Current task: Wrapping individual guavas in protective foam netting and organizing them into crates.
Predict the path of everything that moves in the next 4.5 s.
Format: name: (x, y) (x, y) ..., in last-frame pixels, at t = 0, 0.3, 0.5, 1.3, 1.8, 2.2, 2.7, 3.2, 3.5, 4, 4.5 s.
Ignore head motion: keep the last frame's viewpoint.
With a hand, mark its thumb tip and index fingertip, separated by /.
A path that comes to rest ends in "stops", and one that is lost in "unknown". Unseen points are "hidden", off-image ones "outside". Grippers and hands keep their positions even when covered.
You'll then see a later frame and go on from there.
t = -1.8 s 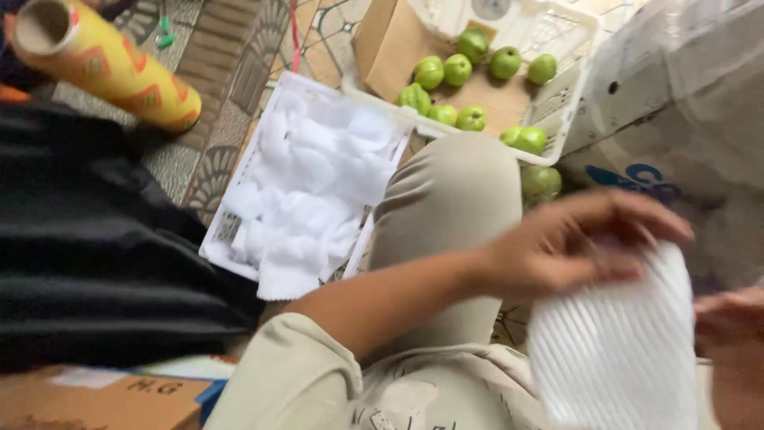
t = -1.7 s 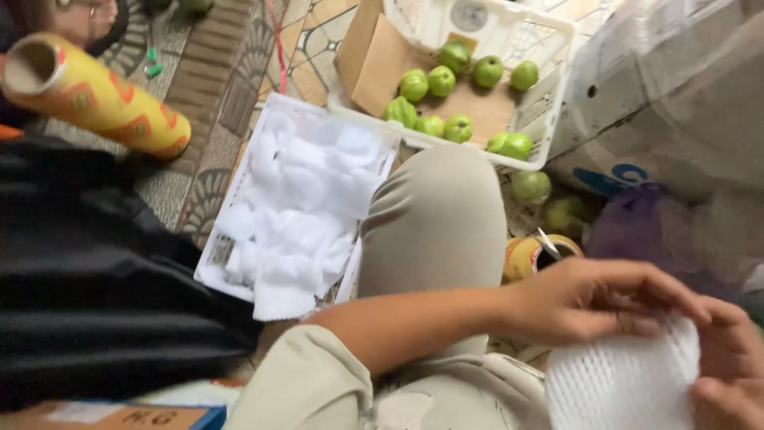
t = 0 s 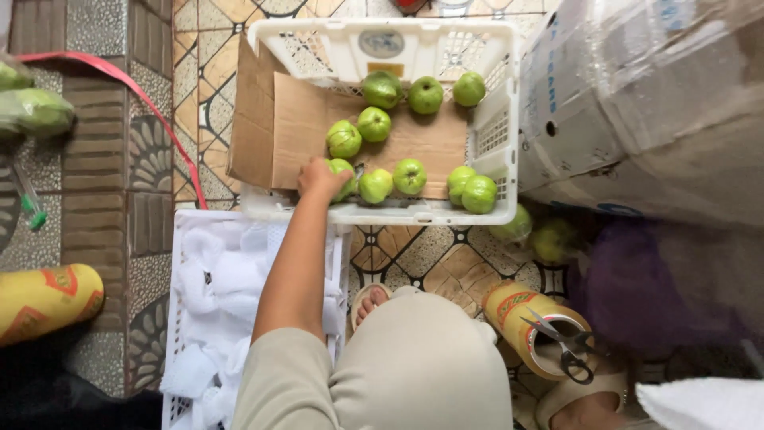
green guava: (339, 179) (318, 160) (440, 239) outside outside outside outside outside outside outside outside
left hand: (350, 172)/(319, 165) (325, 151)/(297, 146) (394, 216)/(418, 170) outside/(746, 400) outside outside outside outside outside outside outside

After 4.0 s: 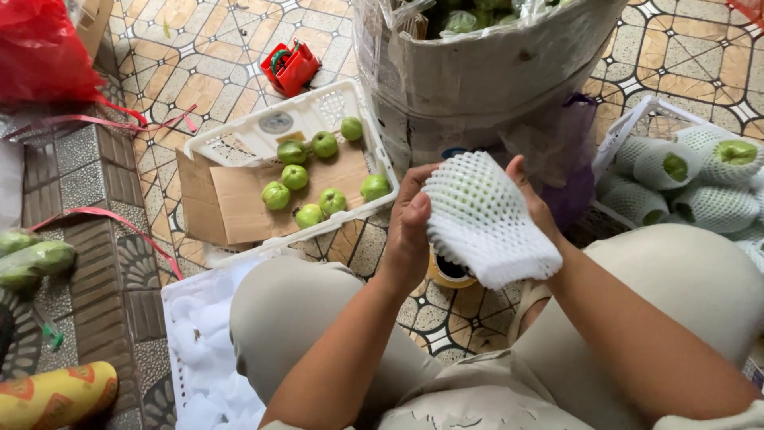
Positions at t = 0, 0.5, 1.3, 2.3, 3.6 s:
white foam net sleeve: (487, 220) (470, 219) (479, 203) (474, 205) (454, 208)
green guava: (474, 203) (468, 210) (484, 204) (473, 205) (458, 207)
left hand: (422, 194)/(446, 174) (406, 175)/(421, 185) (425, 198)/(465, 187) (406, 184)/(476, 179) (415, 172)/(458, 178)
right hand: (510, 149)/(467, 178) (511, 180)/(450, 162) (511, 151)/(501, 170) (522, 144)/(512, 183) (438, 229)/(462, 167)

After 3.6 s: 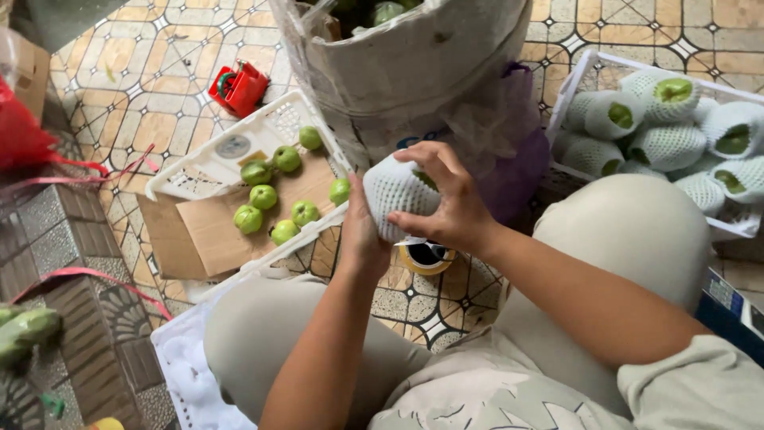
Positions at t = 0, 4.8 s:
left hand: (352, 168)/(402, 165) (210, 321)/(197, 331)
right hand: (388, 219)/(398, 154) (456, 293)/(451, 286)

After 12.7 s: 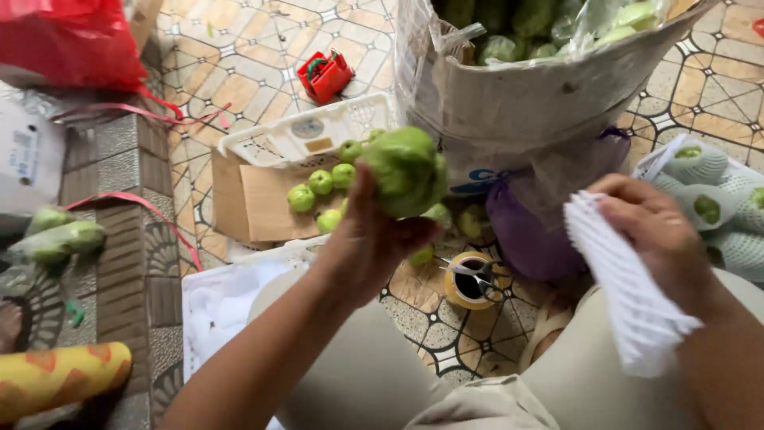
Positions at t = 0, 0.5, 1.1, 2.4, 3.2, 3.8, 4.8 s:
white foam net sleeve: (627, 281) (553, 307) (547, 282) (538, 295) (578, 256) (540, 226) (547, 238)
bumpy green guava: (403, 172) (489, 217) (520, 233) (518, 213) (540, 234) (516, 214) (536, 228)
left hand: (358, 170)/(413, 159) (459, 213)/(519, 211) (511, 217)/(540, 230) (472, 204)/(505, 190) (541, 253)/(540, 215) (487, 208)/(501, 183) (528, 223)/(523, 204)
right hand: (597, 224)/(585, 214) (505, 248)/(500, 238) (542, 206)/(535, 207) (529, 216)/(518, 216) (559, 183)/(549, 201) (553, 177)/(522, 186) (548, 188)/(529, 197)

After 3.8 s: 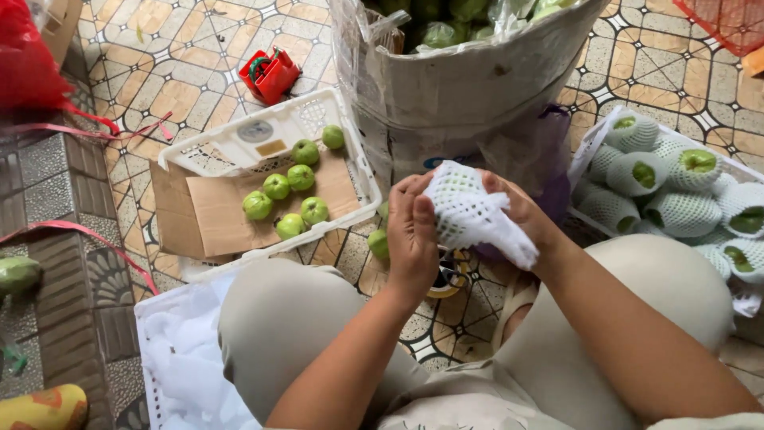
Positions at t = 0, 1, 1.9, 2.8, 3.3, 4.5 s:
white foam net sleeve: (477, 215) (488, 224) (472, 202) (475, 220) (477, 194) (476, 197)
bumpy green guava: (454, 205) (477, 215) (452, 201) (476, 227) (473, 198) (474, 199)
left hand: (423, 203)/(438, 175) (466, 213)/(464, 193) (391, 202)/(433, 181) (427, 186)/(447, 197) (447, 204)/(448, 172) (454, 213)/(456, 195)
right hand: (485, 165)/(459, 176) (484, 175)/(468, 186) (481, 158)/(436, 183) (491, 172)/(453, 185) (509, 154)/(495, 161) (498, 178)/(497, 178)

